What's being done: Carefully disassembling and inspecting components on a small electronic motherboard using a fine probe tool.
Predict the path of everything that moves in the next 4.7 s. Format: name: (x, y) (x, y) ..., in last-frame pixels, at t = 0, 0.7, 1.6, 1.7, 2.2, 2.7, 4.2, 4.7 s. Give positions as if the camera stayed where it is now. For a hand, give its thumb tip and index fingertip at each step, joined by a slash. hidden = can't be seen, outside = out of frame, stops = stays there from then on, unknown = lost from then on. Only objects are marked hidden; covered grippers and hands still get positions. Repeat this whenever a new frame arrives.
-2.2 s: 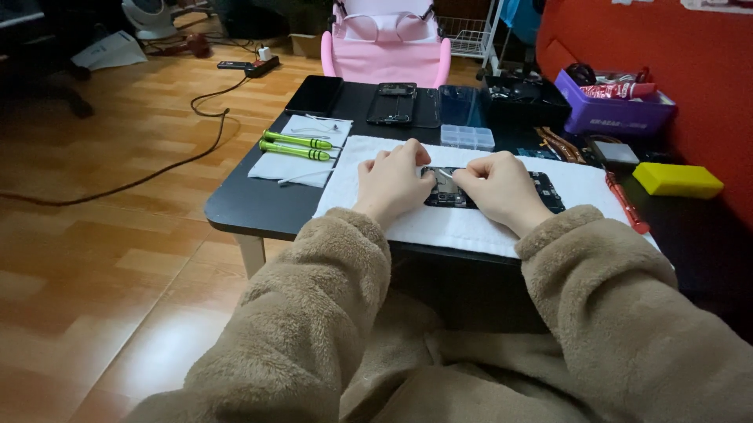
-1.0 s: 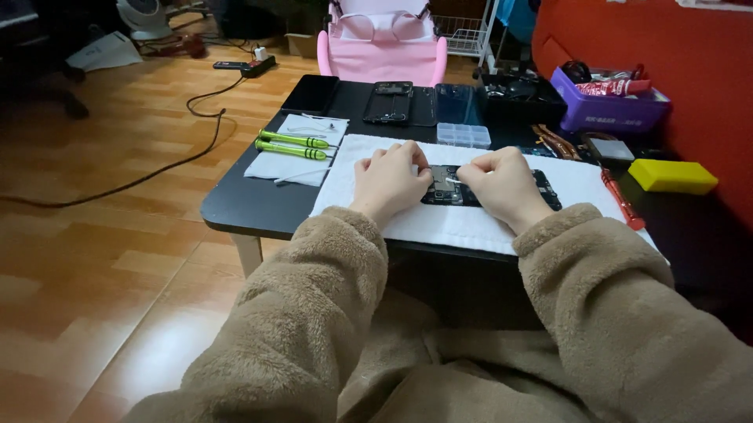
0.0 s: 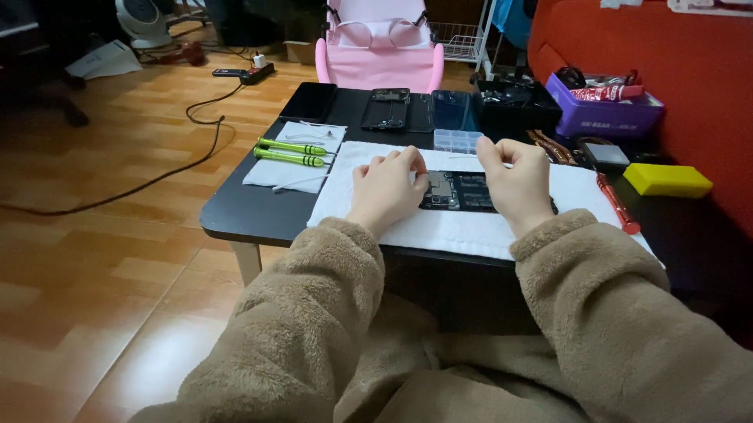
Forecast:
white cotton swab: (459, 164) (459, 140) (476, 158) (476, 158) (456, 161) (437, 164) (322, 154) (292, 187)
left hand: (424, 181)/(425, 174) (424, 180)/(426, 172) (425, 180)/(428, 174) (425, 180)/(428, 174) (425, 177)/(429, 174) (435, 164)/(431, 170) (310, 157)/(303, 164) (288, 181)/(279, 180)
right hand: (485, 144)/(485, 176) (469, 145)/(472, 158) (460, 146)/(457, 171) (458, 148)/(456, 169) (455, 150)/(454, 171) (444, 160)/(450, 174) (448, 164)/(447, 173) (447, 166)/(447, 173)

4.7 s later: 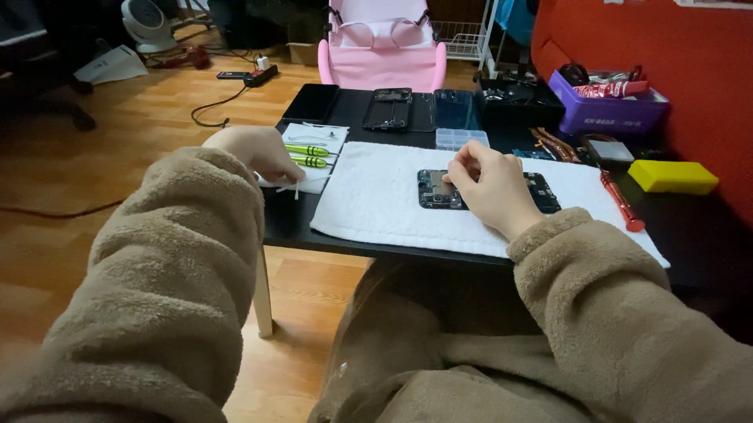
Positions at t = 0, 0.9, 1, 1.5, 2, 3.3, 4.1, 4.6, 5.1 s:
left hand: (292, 181)/(284, 181) (307, 187)/(299, 182) (311, 183)/(303, 180) (290, 180)/(289, 171) (294, 179)/(289, 168) (440, 178)/(439, 185) (447, 181)/(438, 186) (453, 184)/(438, 189) (453, 184)/(437, 189)

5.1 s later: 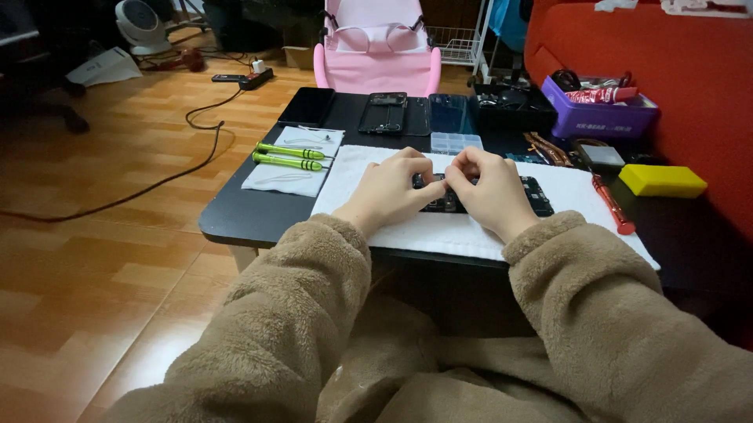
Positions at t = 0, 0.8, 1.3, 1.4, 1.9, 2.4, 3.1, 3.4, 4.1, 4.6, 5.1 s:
opened black smartphone with exposed motherboard: (455, 200) (455, 200) (455, 200) (455, 200) (455, 200) (455, 200) (476, 193) (475, 190) (471, 188) (466, 188) (464, 188)
left hand: (448, 188)/(432, 192) (452, 187)/(434, 193) (450, 187)/(434, 194) (452, 187)/(433, 193) (449, 191)/(436, 192) (464, 221)/(436, 195) (453, 213)/(433, 193) (451, 209)/(429, 190) (443, 203)/(427, 187) (446, 181)/(426, 187) (432, 176)/(425, 184)
right hand: (450, 170)/(450, 178) (450, 171)/(449, 179) (450, 171)/(449, 178) (450, 170)/(450, 178) (500, 160)/(502, 163) (497, 168)/(503, 169) (498, 168)/(499, 168) (498, 168)/(496, 167) (490, 171)/(489, 172) (485, 173)/(481, 175) (485, 173)/(481, 175)

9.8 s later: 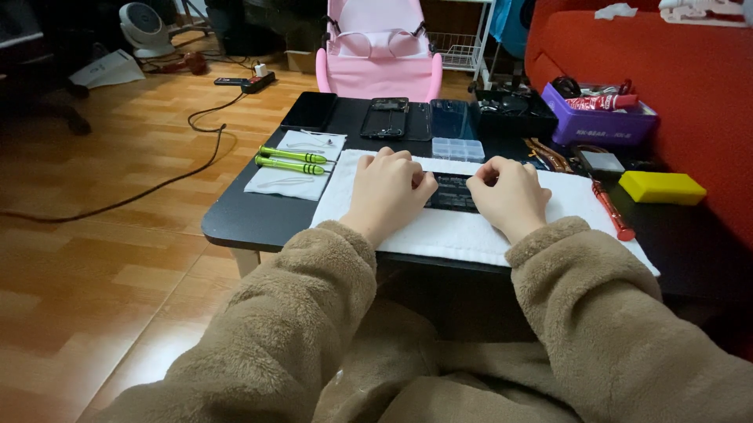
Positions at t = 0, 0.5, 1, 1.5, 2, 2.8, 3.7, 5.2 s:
opened black smartphone with exposed motherboard: (462, 194) (462, 192) (462, 193) (462, 193) (463, 192) (442, 188) (435, 186) (435, 186)
left hand: (429, 176)/(421, 188) (426, 177)/(421, 186) (427, 176)/(421, 187) (427, 177)/(421, 188) (427, 178)/(423, 185) (491, 194)/(494, 155) (523, 208)/(495, 176) (511, 201)/(491, 174)
right hand: (476, 183)/(473, 185) (474, 182)/(472, 185) (475, 181)/(473, 184) (476, 183)/(473, 186) (479, 181)/(474, 183) (491, 159)/(492, 153) (504, 167)/(504, 165) (531, 150)/(539, 135)

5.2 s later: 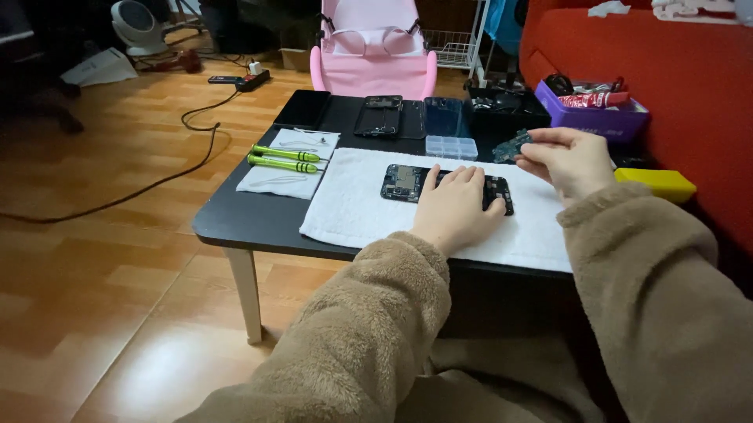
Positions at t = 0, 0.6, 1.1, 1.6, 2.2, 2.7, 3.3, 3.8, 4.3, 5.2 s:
small blue-green circuit board: (512, 148) (505, 186) (516, 170) (501, 190) (499, 189) (501, 189) (505, 185) (519, 175) (494, 171) (496, 175)
left hand: (501, 199)/(483, 172) (475, 198)/(485, 168) (476, 198)/(486, 172) (478, 197)/(487, 174) (479, 195)/(487, 176) (479, 195)/(490, 178) (477, 196)/(490, 179) (486, 191)/(492, 173) (495, 180)/(488, 180) (486, 174)/(486, 164)
right hand: (522, 148)/(530, 133) (506, 178)/(511, 164) (524, 161)/(530, 146) (524, 176)/(512, 167) (502, 189)/(496, 174) (508, 181)/(512, 175) (509, 173)/(521, 165) (515, 165)/(523, 149) (496, 169)/(503, 149) (502, 177)/(502, 161)

